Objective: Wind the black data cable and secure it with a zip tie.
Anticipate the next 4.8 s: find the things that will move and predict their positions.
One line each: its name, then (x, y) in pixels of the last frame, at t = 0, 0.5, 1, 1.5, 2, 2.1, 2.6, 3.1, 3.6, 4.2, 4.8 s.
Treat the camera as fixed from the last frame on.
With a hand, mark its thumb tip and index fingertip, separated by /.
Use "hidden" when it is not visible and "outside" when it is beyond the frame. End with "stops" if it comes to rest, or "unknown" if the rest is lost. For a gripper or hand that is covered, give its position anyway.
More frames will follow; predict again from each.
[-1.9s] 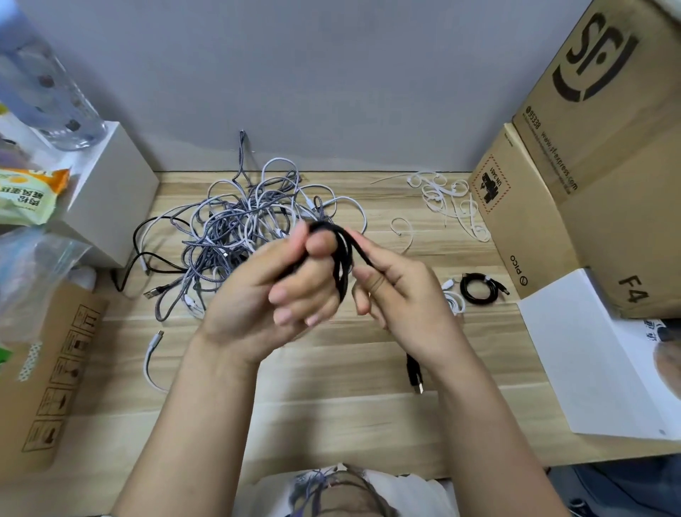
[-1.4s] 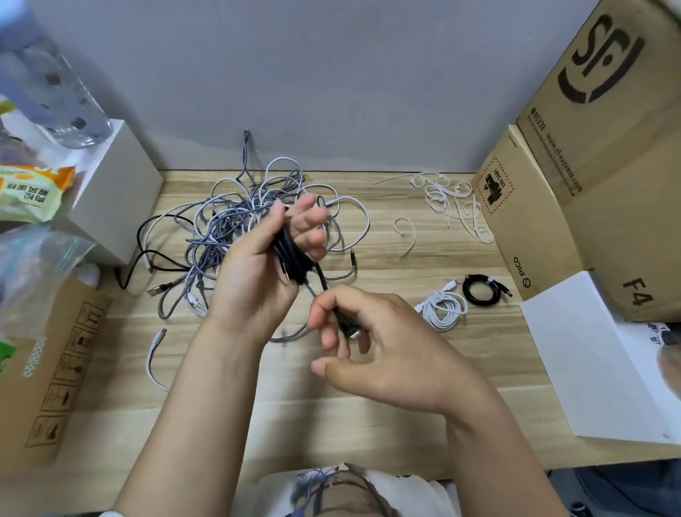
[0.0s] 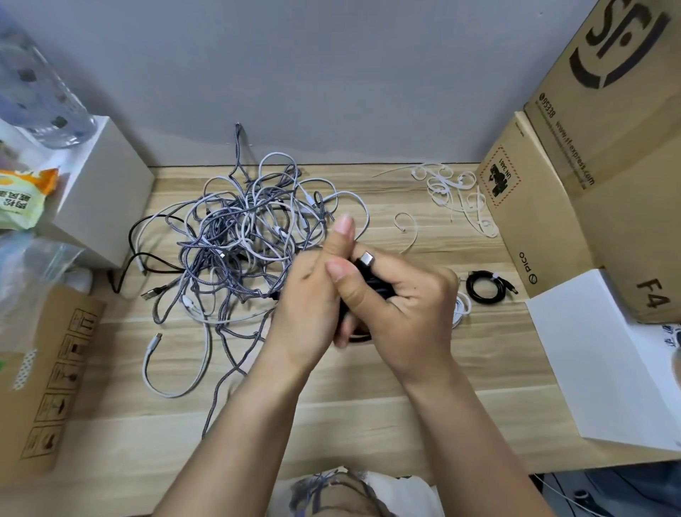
black data cable: (370, 292) (375, 258) (353, 220) (339, 225) (331, 247) (331, 248) (337, 257) (329, 246) (329, 248) (333, 247) (336, 248)
white zip tie: (406, 227) (406, 227) (398, 235) (390, 243) (366, 293) (367, 301) (372, 389) (399, 343) (362, 251) (352, 274) (347, 269)
left hand: (336, 234)/(357, 258) (383, 243)/(382, 260) (355, 216)/(355, 237) (341, 222)/(342, 241) (342, 251)/(337, 268) (342, 255)/(337, 266) (354, 267)/(337, 255) (342, 255)/(334, 276) (347, 250)/(334, 273) (347, 255)/(344, 276) (354, 263)/(339, 283)

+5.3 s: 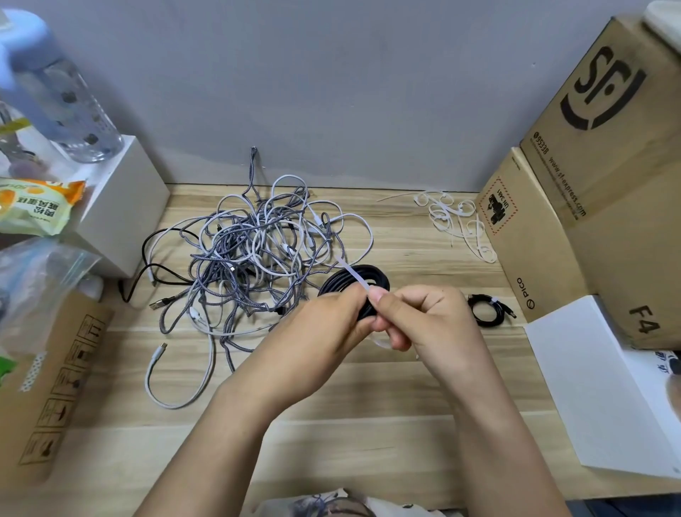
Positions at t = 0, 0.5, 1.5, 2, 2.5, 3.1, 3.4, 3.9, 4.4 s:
black data cable: (355, 288) (374, 308) (364, 305) (369, 302) (371, 294) (355, 284) (363, 288) (374, 305) (369, 307)
white zip tie: (362, 281) (385, 313) (362, 256) (443, 198) (399, 263) (392, 290) (395, 304) (386, 319) (377, 323)
left hand: (386, 315)/(378, 316) (396, 328)/(400, 315) (369, 275)/(378, 290) (390, 258)/(395, 283) (378, 257)/(391, 276) (388, 301)/(394, 295) (385, 310)/(410, 301) (381, 351)/(392, 340) (378, 351)/(381, 342)
right hand: (361, 286)/(374, 326) (371, 281)/(378, 293) (389, 258)/(356, 274) (447, 210)/(419, 237) (481, 217)/(454, 235) (480, 232)/(468, 265) (457, 281)/(478, 297) (412, 318)/(430, 320) (382, 319)/(398, 327)

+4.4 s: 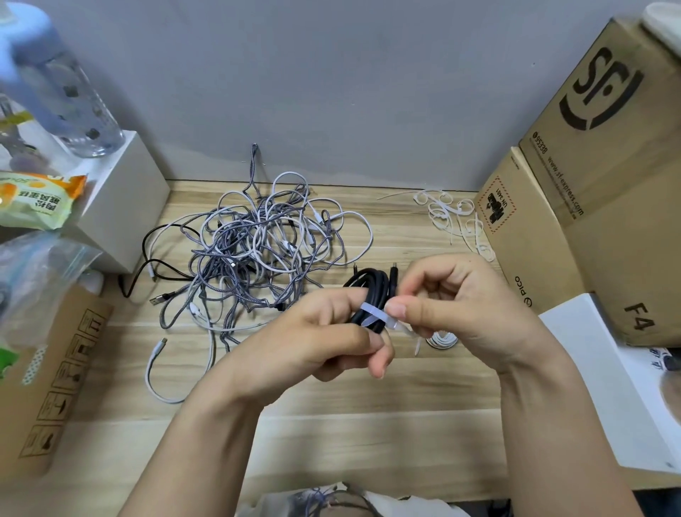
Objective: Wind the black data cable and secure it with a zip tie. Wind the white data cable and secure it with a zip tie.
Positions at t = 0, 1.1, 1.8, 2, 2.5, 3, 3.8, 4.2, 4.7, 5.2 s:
black data cable: (372, 298) hidden (393, 356) (397, 343) (397, 296) (433, 320) stops
white zip tie: (380, 314) hidden (394, 337) (396, 319) (404, 278) (440, 305) stops
long white data cable: hidden hidden hidden hidden hidden hidden hidden (277, 258) (301, 216) (348, 251)
coiled white cable: (442, 339) (442, 339) (442, 339) (442, 339) (442, 339) (506, 317) (494, 347) stops
left hand: (380, 343)/(383, 334) (399, 332)/(416, 306) (399, 331)/(392, 345) (402, 346)/(385, 313) (381, 294)/(375, 277) (412, 321)/(410, 308) (334, 320)/(335, 288) (336, 335)/(328, 312) (331, 282)/(335, 282) (287, 214)/(287, 216)
right hand: (384, 311)/(400, 319) (316, 322)/(310, 335) (394, 356)/(389, 327) (401, 333)/(396, 317) (401, 288)/(399, 282) (441, 311)/(441, 309) (335, 270)/(334, 245) (272, 265)/(272, 261) (299, 225)/(297, 230) (381, 257)/(384, 270)

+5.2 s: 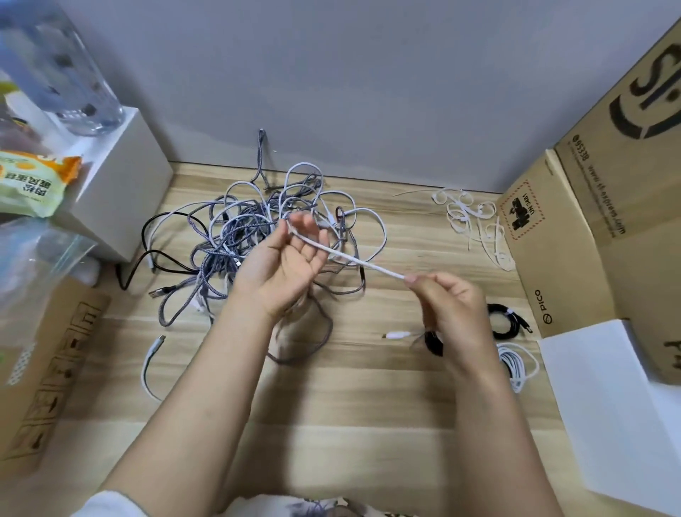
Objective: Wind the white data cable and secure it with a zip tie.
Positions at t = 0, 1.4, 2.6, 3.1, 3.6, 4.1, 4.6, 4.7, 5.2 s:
long white data cable: (367, 264) (413, 314) (390, 348) (338, 290) (333, 289) (388, 303) (360, 291) (358, 298) (384, 289)
tangled pile of cables: (253, 243) (261, 243) (261, 244) (264, 244) (268, 249) (280, 257) (274, 257) stops
left hand: (300, 217)/(301, 221) (282, 269)/(293, 271) (276, 240)/(287, 254) (292, 231)/(318, 241) (297, 246)/(323, 268) (245, 238)/(262, 250) (263, 231)/(297, 259) (272, 239)/(288, 242) (268, 237)/(276, 237)
right hand: (403, 273)/(407, 291) (359, 319)/(448, 329) (311, 294)/(329, 325) (328, 275)/(331, 275) (312, 264)/(311, 295) (350, 279)/(384, 307) (321, 263)/(358, 304) (314, 277)/(361, 318) (343, 271)/(380, 299)

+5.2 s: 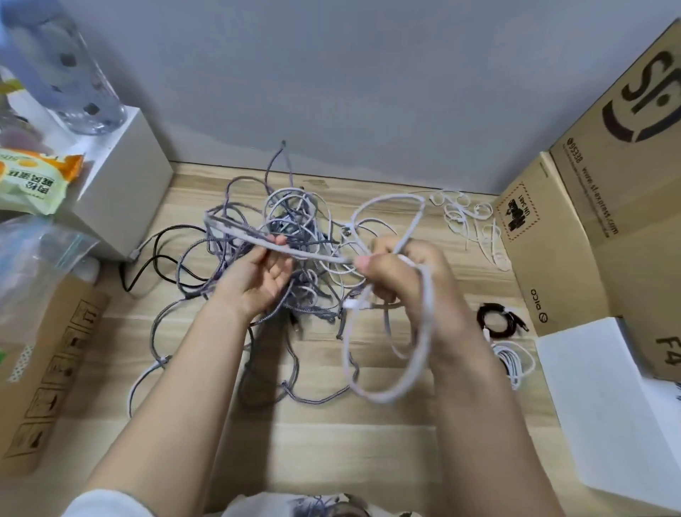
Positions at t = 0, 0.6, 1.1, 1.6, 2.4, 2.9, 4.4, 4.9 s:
long white data cable: (385, 286) (331, 245) (342, 270) (386, 320) (288, 262) (290, 270) (306, 273) (288, 286)
tangled pile of cables: (271, 256) (273, 238) (277, 238) (265, 235) (280, 223) (275, 205) (276, 229) (274, 229)
left hand: (270, 236)/(278, 236) (310, 241)/(325, 249) (309, 237)/(331, 245) (248, 204)/(260, 206) (299, 228)/(320, 232) (282, 176)/(299, 203) (314, 268)/(314, 231) (277, 214)/(273, 209)
right hand: (349, 267)/(385, 293) (322, 231)/(307, 256) (300, 249)/(306, 257) (297, 291)/(346, 312) (287, 232)/(287, 244) (287, 248)/(312, 274) (307, 243)/(304, 261) (286, 274)/(286, 287)

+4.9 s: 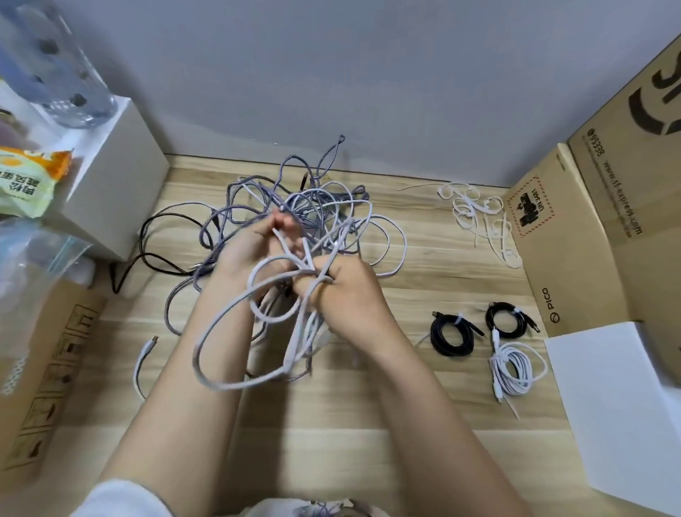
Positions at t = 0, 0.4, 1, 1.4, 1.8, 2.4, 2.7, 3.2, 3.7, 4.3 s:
long white data cable: (293, 293) (351, 301) (295, 269) (314, 281) (396, 283) (432, 312) (408, 312) (394, 331) (341, 392) (388, 473)
tangled pile of cables: (277, 229) (273, 229) (260, 226) (264, 232) (264, 234) (268, 235) (263, 222) (273, 254) stops
left hand: (279, 214)/(275, 210) (246, 189)/(246, 192) (307, 212)/(329, 221) (268, 198)/(276, 204) (293, 222)/(301, 221) (301, 315)/(304, 283) (302, 284)/(285, 280) (343, 288)/(337, 314) (327, 269)/(328, 310) (379, 303)/(350, 350)
right hand: (290, 284)/(291, 297) (336, 261)/(348, 290) (291, 236)/(295, 254) (316, 246)/(325, 283) (379, 251)/(396, 294) (409, 277)/(436, 318) (386, 280)/(422, 315) (388, 305)/(408, 347) (373, 411)/(374, 380) (418, 296)/(411, 332)

